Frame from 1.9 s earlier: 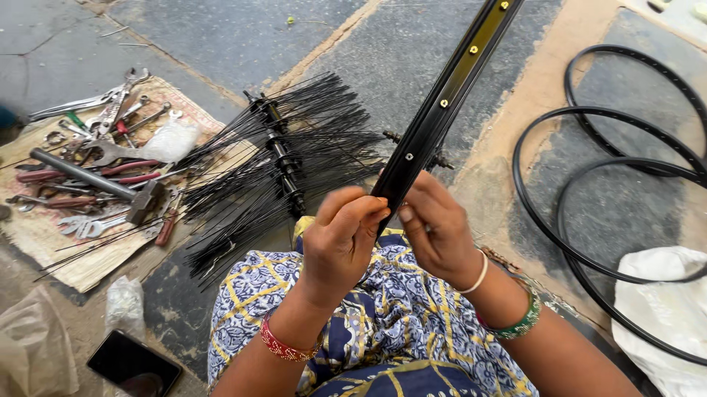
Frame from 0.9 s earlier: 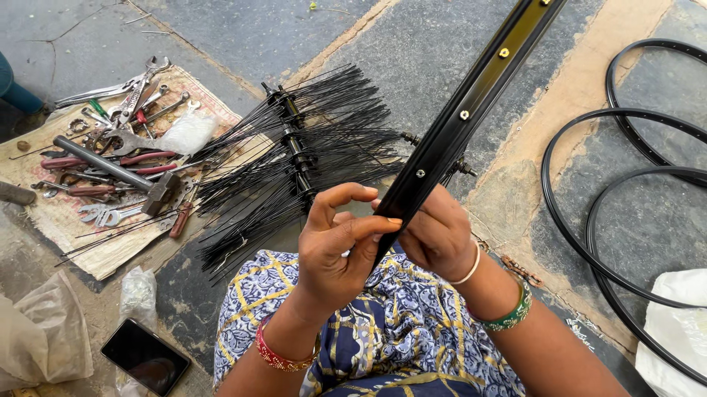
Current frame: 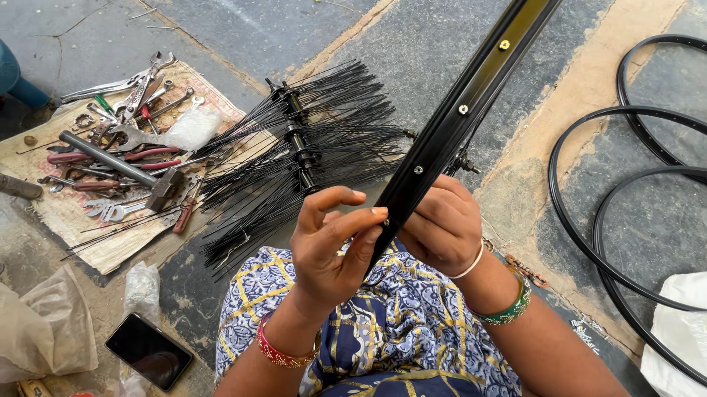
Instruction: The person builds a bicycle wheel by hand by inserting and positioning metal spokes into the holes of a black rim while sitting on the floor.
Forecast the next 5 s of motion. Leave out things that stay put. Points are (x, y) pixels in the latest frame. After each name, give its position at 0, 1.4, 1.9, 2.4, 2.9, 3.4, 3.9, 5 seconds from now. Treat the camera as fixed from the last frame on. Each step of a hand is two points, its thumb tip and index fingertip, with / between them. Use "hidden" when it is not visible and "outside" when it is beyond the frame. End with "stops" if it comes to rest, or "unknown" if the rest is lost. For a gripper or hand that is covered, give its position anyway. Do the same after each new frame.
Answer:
black spoked bicycle wheel: (436, 143) (419, 136) (435, 138) (439, 124) (475, 123) (465, 123) (461, 118) (449, 117)
left hand: (377, 226)/(379, 211) (370, 216)/(368, 205) (372, 221)/(361, 211) (366, 232)/(341, 203) (376, 150)/(353, 104) (367, 149)/(401, 128) (403, 161)/(408, 154) (409, 167)/(405, 152)
right hand: (385, 221)/(389, 213) (377, 204)/(372, 192) (390, 192)/(408, 194) (395, 243)/(407, 220) (391, 230)/(391, 209) (396, 267)/(374, 248) (434, 165)/(400, 132) (418, 157)/(420, 150)

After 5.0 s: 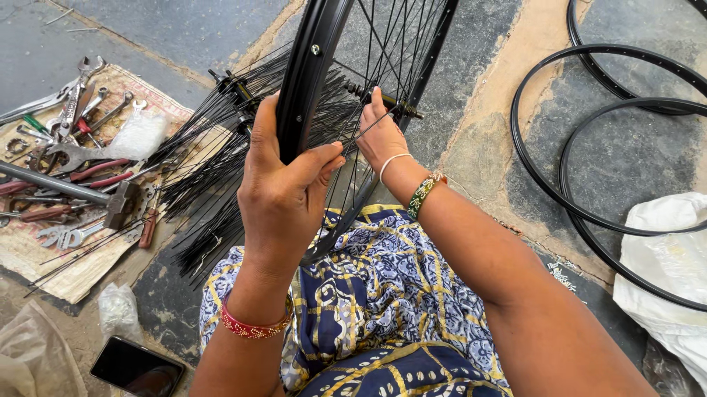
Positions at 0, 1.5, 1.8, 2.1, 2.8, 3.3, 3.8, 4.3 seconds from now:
black spoked bicycle wheel: (373, 98) (369, 102) (365, 105) (366, 118) (365, 125) (327, 135) stops
left hand: (343, 158)/(334, 144) (314, 143)/(307, 132) (314, 148)/(307, 137) (330, 168)/(323, 157) (318, 194)/(340, 162) (319, 206)/(334, 171) (318, 211)/(334, 177) (319, 215)/(337, 188)
right hand: (376, 136)/(378, 128) (359, 234)/(354, 234) (341, 285)/(350, 266) (367, 187)/(356, 190) (356, 157)/(347, 153) (504, 189)/(508, 175) (534, 274)/(544, 281) (541, 285)/(551, 294)

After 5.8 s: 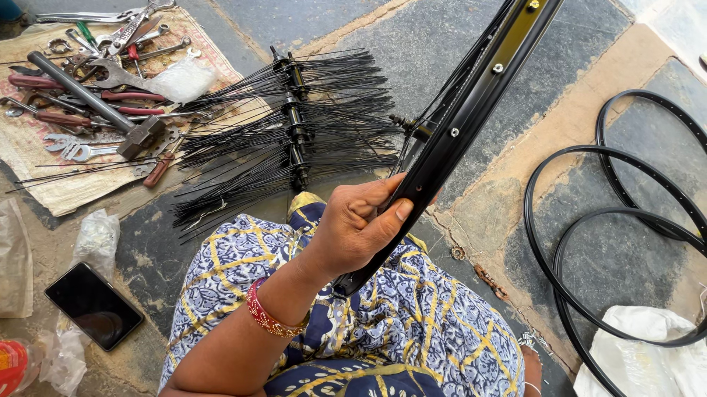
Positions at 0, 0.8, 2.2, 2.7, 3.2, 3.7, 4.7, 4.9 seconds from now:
black spoked bicycle wheel: (433, 135) (433, 148) (429, 156) (437, 155) (434, 148) (457, 147) (466, 150) (465, 150)
left hand: (408, 209)/(425, 176) (415, 205)/(429, 179) (423, 230)/(428, 203) (422, 229)/(421, 213) (421, 199)/(418, 198) (428, 216)/(424, 186) (415, 209)/(421, 190) (412, 211)/(415, 197)
right hand: (511, 348)/(515, 361) (434, 201)/(423, 184) (407, 219)/(396, 181) (403, 223)/(401, 189) (464, 199)/(471, 167) (426, 203)/(417, 191) (408, 204)/(424, 204) (412, 210)/(429, 187)

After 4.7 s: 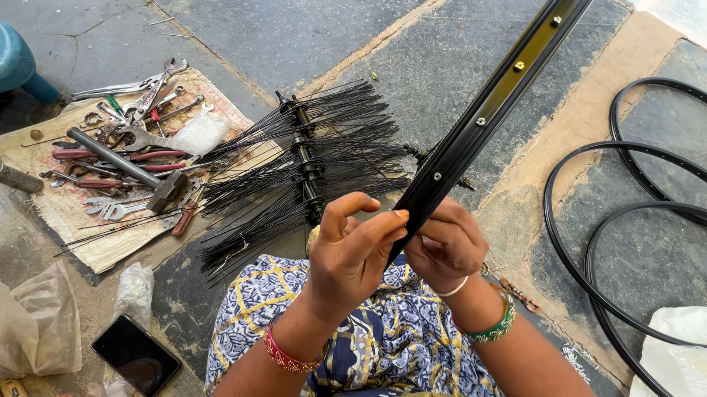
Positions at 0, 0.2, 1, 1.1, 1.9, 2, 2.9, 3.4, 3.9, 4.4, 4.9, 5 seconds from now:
black spoked bicycle wheel: (442, 165) (442, 165) (431, 160) (429, 158) (415, 150) (415, 149) (420, 149) (426, 150) (406, 148) (419, 141) (421, 136) (428, 139)
left hand: (400, 228)/(401, 210) (399, 229)/(399, 216) (389, 217)/(395, 205) (388, 218)/(396, 206) (355, 262)/(365, 222) (362, 258)/(372, 234) (362, 250)/(374, 233) (363, 252)/(375, 229) (341, 258)/(350, 239) (292, 235)/(297, 225) (310, 252)/(315, 239) (317, 257)/(321, 244)
right hand: (396, 222)/(410, 221) (399, 228)/(412, 204) (399, 216)/(404, 196) (398, 216)/(394, 192) (393, 195)/(393, 170) (392, 186)/(384, 169) (405, 167)/(417, 162) (421, 161)/(423, 160) (465, 238)/(489, 212) (538, 310)/(547, 302) (535, 296)/(531, 289) (538, 297)/(533, 292)

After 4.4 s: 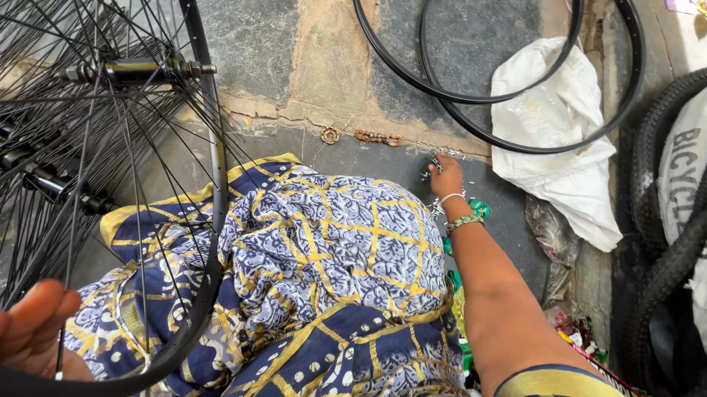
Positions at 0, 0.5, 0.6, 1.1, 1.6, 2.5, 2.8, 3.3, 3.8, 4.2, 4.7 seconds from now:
black spoked bicycle wheel: (138, 72) (118, 67) (126, 69) (37, 143) (18, 160) (22, 157) (29, 176) outside outside outside outside
left hand: (25, 328)/(37, 301) (47, 346)/(61, 313) (56, 350)/(69, 316) (87, 337)/(104, 278) (89, 341)/(112, 283) (93, 323)/(110, 269) (123, 295)/(130, 250) (118, 297)/(111, 250) (122, 292)/(132, 269) (146, 282)/(133, 247) (171, 286)/(156, 258)
right hand: (427, 161)/(432, 148) (420, 149)/(415, 143) (424, 148)/(418, 145) (411, 171)/(405, 164) (432, 172)/(445, 155) (418, 141)/(413, 135) (209, 327)/(168, 334) (11, 355)/outside (32, 383)/outside (28, 390)/outside (50, 380)/(31, 352)

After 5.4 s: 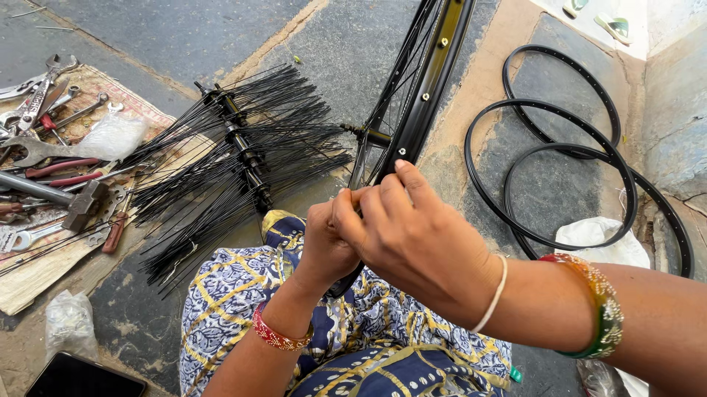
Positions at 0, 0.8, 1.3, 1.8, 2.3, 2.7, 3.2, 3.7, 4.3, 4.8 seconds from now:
black spoked bicycle wheel: (389, 139) (381, 126) (396, 118) (394, 115) (405, 114) (413, 121) (417, 120) (419, 122) (417, 122) (411, 119)
left hand: (379, 219)/(376, 191) (352, 198)/(341, 189) (354, 202)/(352, 190) (364, 196)/(369, 179) (374, 200)/(368, 186) (376, 198)/(385, 183) (386, 196)/(383, 186) (382, 192)/(382, 183) (385, 184)/(382, 173) (365, 236)/(349, 206)
right hand: (365, 224)/(360, 192) (389, 177)/(377, 158) (356, 197)/(358, 181) (372, 192)/(371, 174) (363, 193)/(380, 185) (378, 190)/(372, 171) (363, 180)/(391, 182) (379, 188)/(390, 180) (384, 172)/(389, 164) (389, 160)/(408, 144)

